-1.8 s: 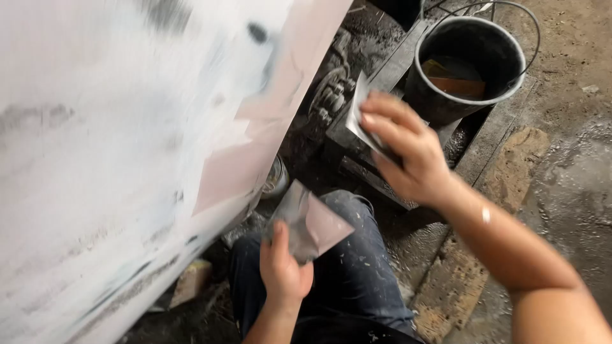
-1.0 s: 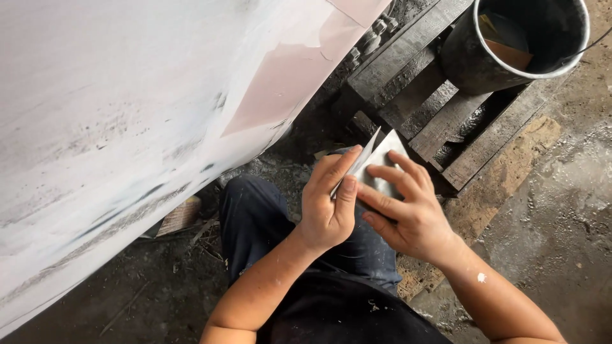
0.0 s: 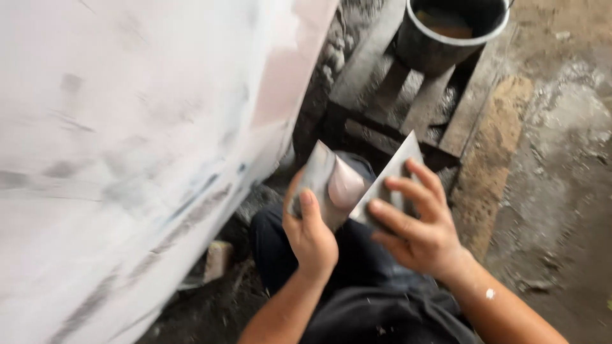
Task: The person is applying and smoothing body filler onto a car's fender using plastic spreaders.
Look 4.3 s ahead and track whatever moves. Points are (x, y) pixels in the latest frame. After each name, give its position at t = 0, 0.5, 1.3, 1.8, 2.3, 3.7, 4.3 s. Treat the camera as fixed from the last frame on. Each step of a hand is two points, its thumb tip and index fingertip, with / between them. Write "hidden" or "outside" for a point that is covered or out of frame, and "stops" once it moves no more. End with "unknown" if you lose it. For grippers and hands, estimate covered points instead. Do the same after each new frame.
metal spreader with a blob of pink filler: (325, 186) (324, 180) (331, 188) (347, 182) (344, 187) (354, 186) (360, 137)
gray metal spreader: (392, 183) (436, 110) outside outside outside outside (417, 121)
left hand: (302, 193)/(313, 167) (288, 174)/(290, 158) (305, 177)/(308, 180) (317, 167)/(321, 170) (314, 173)/(318, 176) (328, 180)/(333, 174) (328, 142)/(334, 124)
right hand: (372, 233)/(373, 205) (438, 135)/(433, 103) outside outside outside outside (422, 135)/(413, 101)

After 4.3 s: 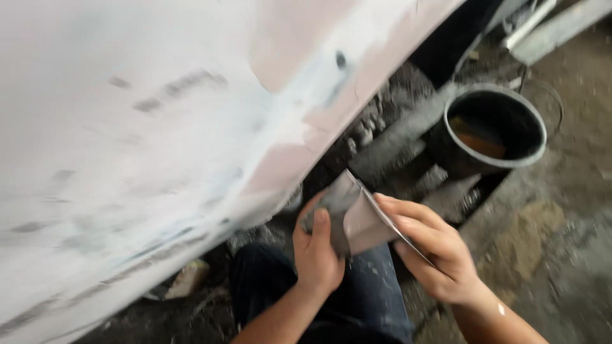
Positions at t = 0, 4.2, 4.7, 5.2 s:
metal spreader with a blob of pink filler: (349, 215) hidden hidden (339, 224)
gray metal spreader: (397, 227) outside outside outside
right hand: (401, 240)/(394, 210) outside outside unknown

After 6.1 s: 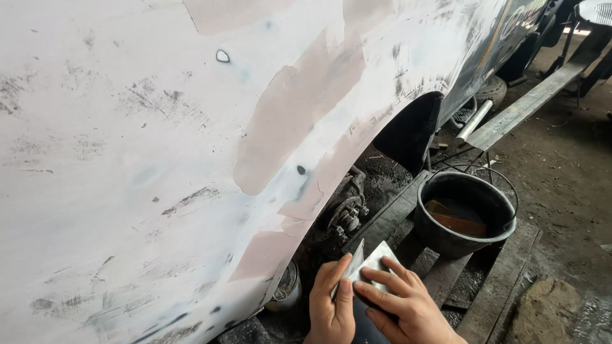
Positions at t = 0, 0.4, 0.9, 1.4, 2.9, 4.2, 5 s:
metal spreader with a blob of pink filler: (352, 268) (348, 260) (333, 245) (384, 258) hidden outside outside
gray metal spreader: (379, 269) (376, 263) (389, 245) (457, 120) outside hidden hidden
left hand: (344, 278)/(349, 257) (329, 256)/(333, 240) (315, 245)/(324, 235) (358, 237)/(363, 236) outside outside outside
right hand: (369, 311)/(357, 281) (382, 305)/(369, 274) (380, 284)/(376, 255) (486, 140)/(473, 120) outside outside unknown

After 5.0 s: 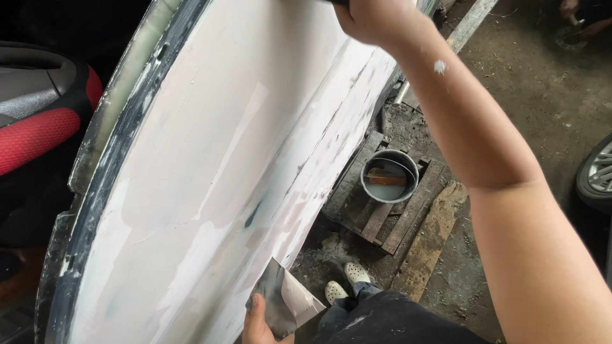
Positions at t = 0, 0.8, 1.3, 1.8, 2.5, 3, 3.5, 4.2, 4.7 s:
metal spreader with a blob of pink filler: (284, 298) (268, 220) (215, 258) (256, 297) (257, 305) (261, 293) (264, 295) (270, 267) (286, 280)
gray metal spreader: hidden (328, 217) (305, 207) (260, 53) (308, 80) hidden hidden (300, 264) (313, 272)
left hand: (253, 292)/(266, 280) (243, 227)/(247, 203) (191, 281)/(187, 248) (230, 301)/(235, 279) (231, 303)/(232, 284) (235, 292)/(242, 280) (246, 294)/(246, 280) (251, 274)/(255, 251) (290, 289)/(281, 268)

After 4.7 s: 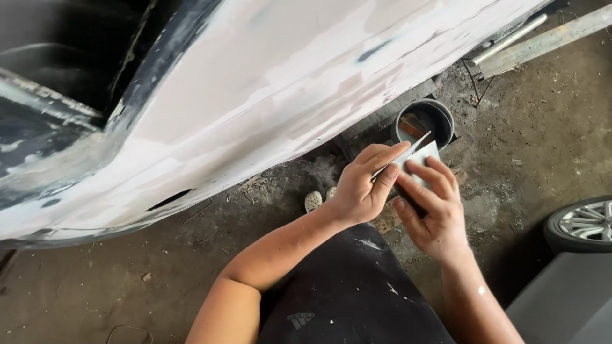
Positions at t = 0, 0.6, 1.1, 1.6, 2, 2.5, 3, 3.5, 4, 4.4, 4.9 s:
metal spreader with a blob of pink filler: (402, 158) (390, 161) (378, 132) (365, 155) (159, 204) (133, 219) (141, 208) (152, 205) (161, 197) (177, 197) (276, 182)
gray metal spreader: (421, 170) (423, 177) (516, 166) (423, 174) (323, 139) (239, 63) (258, 55) (286, 50) (327, 57) outside (327, 196)
left hand: (398, 170)/(407, 144) (369, 147)/(382, 135) (354, 126)/(367, 110) (344, 155)/(350, 157) (126, 244)/(117, 194) (86, 252)/(77, 206) (94, 239)/(88, 192) (107, 228)/(103, 184) (114, 213)/(119, 168) (133, 207)/(141, 163) (248, 182)/(258, 155)
right hand: (396, 200)/(398, 175) (421, 209)/(421, 176) (527, 190)/(533, 156) (401, 206)/(401, 182) (304, 176)/(295, 148) (239, 109)/(193, 83) (253, 107)/(209, 72) (277, 106)/(239, 72) (316, 96)/(289, 63) (376, 40)/outside (331, 223)/(312, 190)

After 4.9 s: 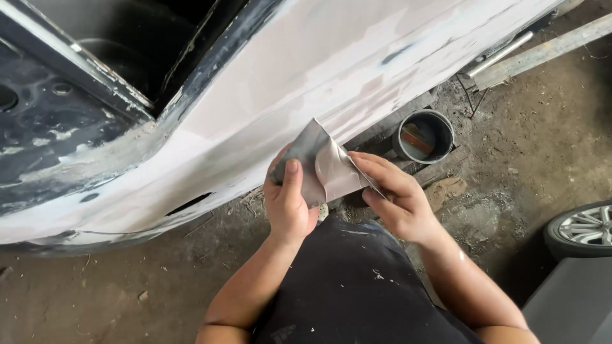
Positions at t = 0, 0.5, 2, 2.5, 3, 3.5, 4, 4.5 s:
metal spreader with a blob of pink filler: (316, 165) (289, 153) (373, 161) (425, 144) (389, 129) (323, 124) (325, 135) (358, 125)
gray metal spreader: (365, 175) (340, 162) (431, 150) (484, 166) (475, 139) (421, 126) (409, 56) (420, 52)
left hand: (292, 164)/(297, 142) (260, 171)/(263, 143) (357, 170)/(360, 150) (423, 156)/(422, 135) (371, 132)/(373, 116) (318, 145)/(300, 120) (318, 145)/(290, 113) (351, 129)/(328, 97)
right hand: (368, 200)/(353, 168) (340, 197)/(320, 175) (417, 187)/(423, 150) (472, 207)/(469, 177) (461, 170)/(463, 139) (450, 127)/(414, 114) (437, 41)/(403, 45) (456, 42)/(418, 45)

